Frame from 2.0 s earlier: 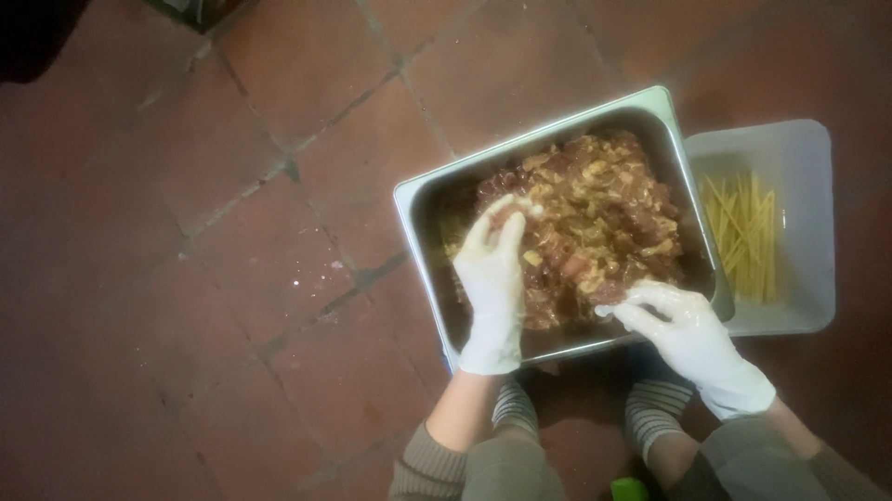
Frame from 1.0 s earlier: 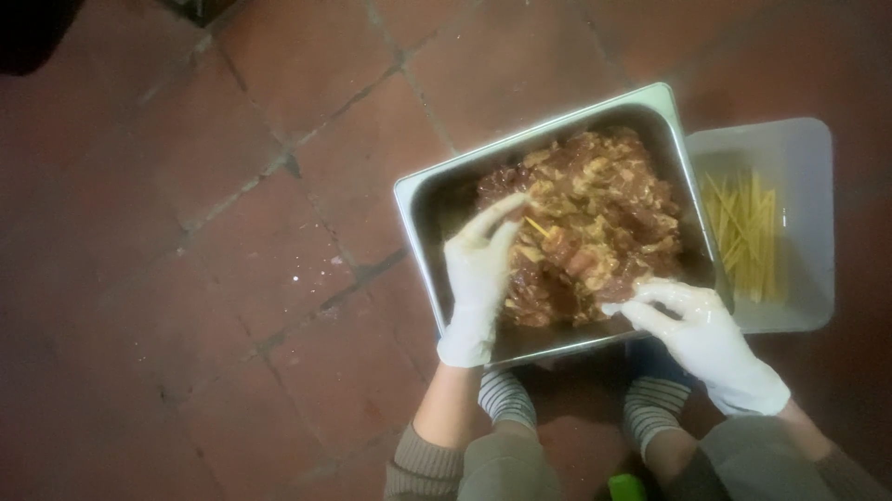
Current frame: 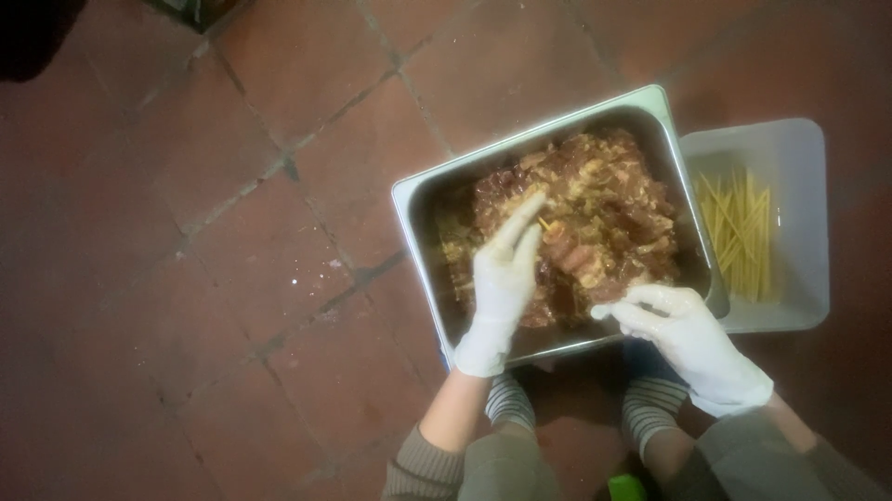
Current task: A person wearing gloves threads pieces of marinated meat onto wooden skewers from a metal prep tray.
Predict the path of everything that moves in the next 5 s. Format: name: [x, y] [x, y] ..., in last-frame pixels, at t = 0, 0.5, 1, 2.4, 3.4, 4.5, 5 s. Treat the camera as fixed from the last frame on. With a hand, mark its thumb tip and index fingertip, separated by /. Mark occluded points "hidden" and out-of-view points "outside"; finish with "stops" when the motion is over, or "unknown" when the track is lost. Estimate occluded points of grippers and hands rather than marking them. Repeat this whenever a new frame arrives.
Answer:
marinated meat slice: [527, 223] [495, 222] [490, 211] [527, 239] [530, 222] [532, 230] [539, 227]
left hand: [536, 229]/[538, 196] [511, 209]/[517, 196] [512, 208]/[505, 186] [532, 222]/[546, 218] [515, 196]/[515, 185] [516, 220]/[531, 211] [518, 218]/[536, 206]
right hand: [613, 312]/[596, 312] [622, 314]/[619, 326] [613, 309]/[610, 311] [618, 306]/[618, 317] [615, 312]/[639, 337] [622, 312]/[614, 312] [618, 316]/[639, 338]

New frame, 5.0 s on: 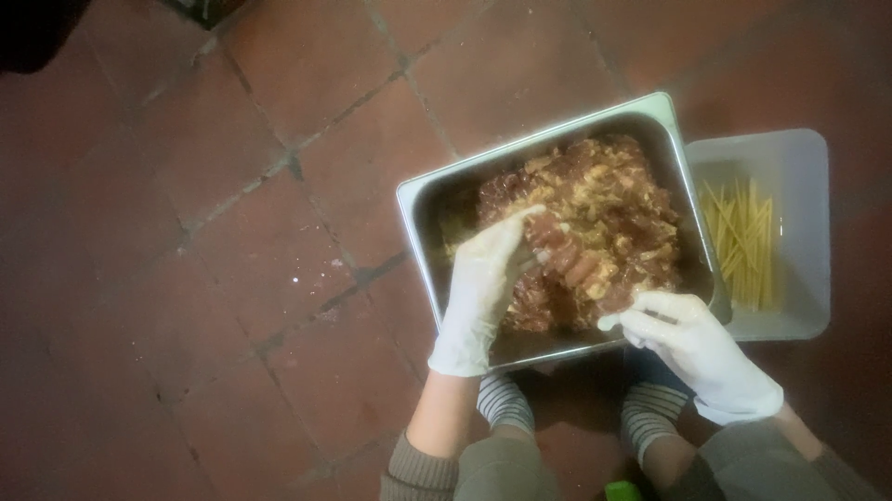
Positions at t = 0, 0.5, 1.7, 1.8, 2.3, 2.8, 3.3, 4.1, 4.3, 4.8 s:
wooden skewer with meat: [580, 269] [578, 270] [575, 249] [575, 250] [565, 254] [559, 258] stops
left hand: [525, 221]/[542, 210] [526, 231]/[534, 214] [602, 269]/[590, 235] [611, 268]/[593, 236] [582, 246]/[574, 224] [574, 230]/[563, 215] [502, 201]/[518, 181] [517, 214]/[531, 206] [533, 218]/[546, 212] [558, 225]/[562, 208]
right hand: [621, 321]/[641, 344] [621, 316]/[616, 321] [588, 301]/[595, 309] [588, 306]/[594, 310] [583, 307]/[587, 304] [581, 311]/[582, 308] [577, 315]/[579, 309] [583, 313]/[587, 311] [575, 318]/[577, 326] [572, 308]/[574, 305]

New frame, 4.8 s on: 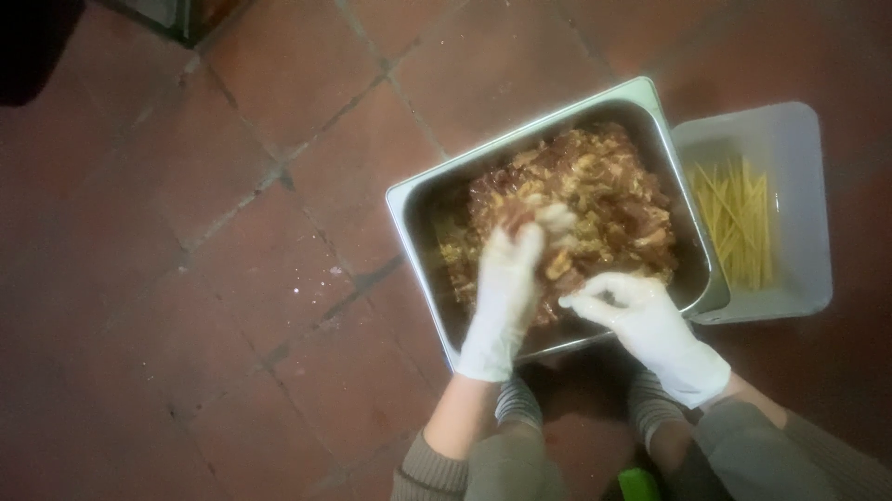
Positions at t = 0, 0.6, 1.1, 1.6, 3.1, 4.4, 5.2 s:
wooden skewer with meat: [548, 259] [539, 240] [548, 251] [574, 266] [662, 206] [662, 205] [628, 234]
small marinated meat piece: hidden hidden hidden hidden hidden [584, 227] [534, 197]
left hand: [542, 220]/[546, 203] [546, 231]/[541, 211] [554, 223]/[545, 198] [561, 221]/[574, 204] [551, 213]/[553, 201] [582, 239]/[598, 225] [534, 203]/[535, 188]
right hand: [565, 301]/[568, 298] [587, 284]/[575, 288] [578, 304]/[581, 306] [582, 317]/[589, 323] [675, 270]/[666, 275] [678, 265]/[666, 267] [651, 296]/[638, 296]

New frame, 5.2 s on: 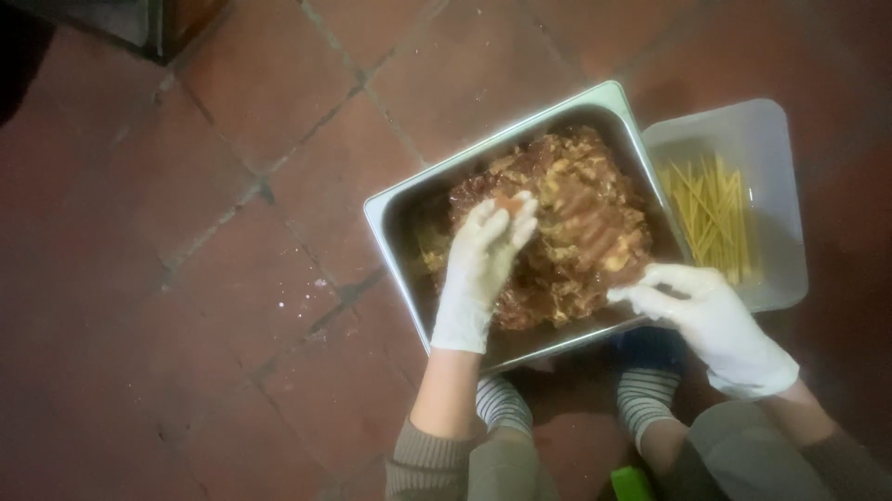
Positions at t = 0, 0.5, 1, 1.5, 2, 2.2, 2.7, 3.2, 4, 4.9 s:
wooden skewer with meat: [604, 237] [561, 255] [562, 251] [561, 253] [566, 248] [564, 253] [565, 258] [586, 234] [598, 234] [582, 247]
marinated meat strip: hidden hidden hidden hidden hidden hidden hidden hidden [489, 233] [464, 195]
left hand: [507, 210]/[508, 195] [509, 209]/[503, 189] [506, 209]/[506, 185] [505, 213]/[505, 192] [517, 217]/[498, 174] [478, 201]/[514, 200] [496, 208]/[499, 192] [525, 281]/[513, 261] [490, 243]/[497, 245] [482, 211]/[494, 199]
right hand: [628, 297]/[616, 298] [602, 311]/[586, 309] [606, 310]/[603, 320] [602, 306]/[590, 306] [602, 300]/[595, 313] [607, 308]/[594, 315] [607, 309]/[596, 313] [622, 291]/[607, 289] [626, 293]/[615, 293] [619, 300]/[606, 299]

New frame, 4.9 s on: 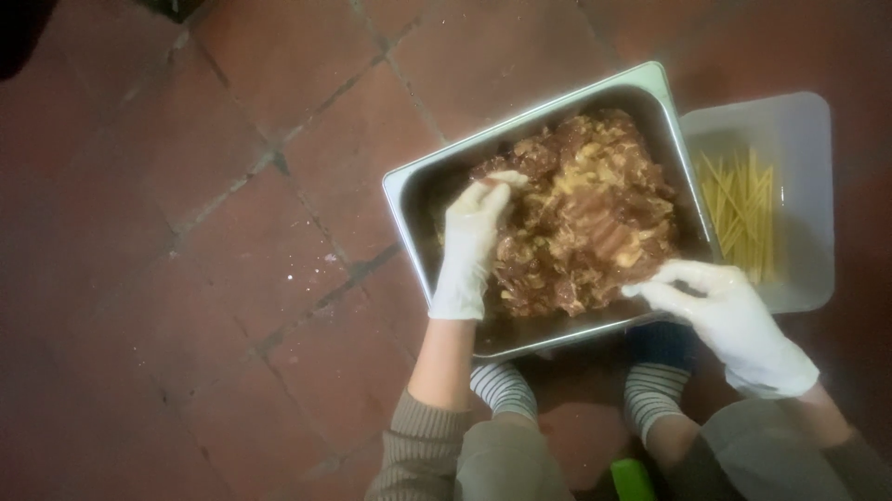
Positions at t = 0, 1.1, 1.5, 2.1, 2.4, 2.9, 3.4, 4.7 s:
wooden skewer with meat: [608, 235] [575, 250] [576, 247] [579, 249] [585, 250] [582, 246] [582, 239] [580, 251]
marinated meat strip: [491, 174] [521, 195] [520, 200] [518, 198] [525, 201] [532, 201] [532, 197] [537, 207]
left hand: [509, 191]/[522, 179] [528, 212]/[526, 181] [525, 206]/[522, 180] [526, 183]/[500, 164] [523, 209]/[535, 193] [526, 209]/[533, 182] [526, 207]/[526, 170] [524, 213]/[536, 190]
right hand: [644, 291]/[629, 290] [621, 307]/[610, 305] [624, 304]/[614, 299] [624, 303]/[615, 316] [630, 302]/[618, 310] [625, 300]/[615, 303] [622, 298]/[612, 305] [614, 303]/[620, 321]

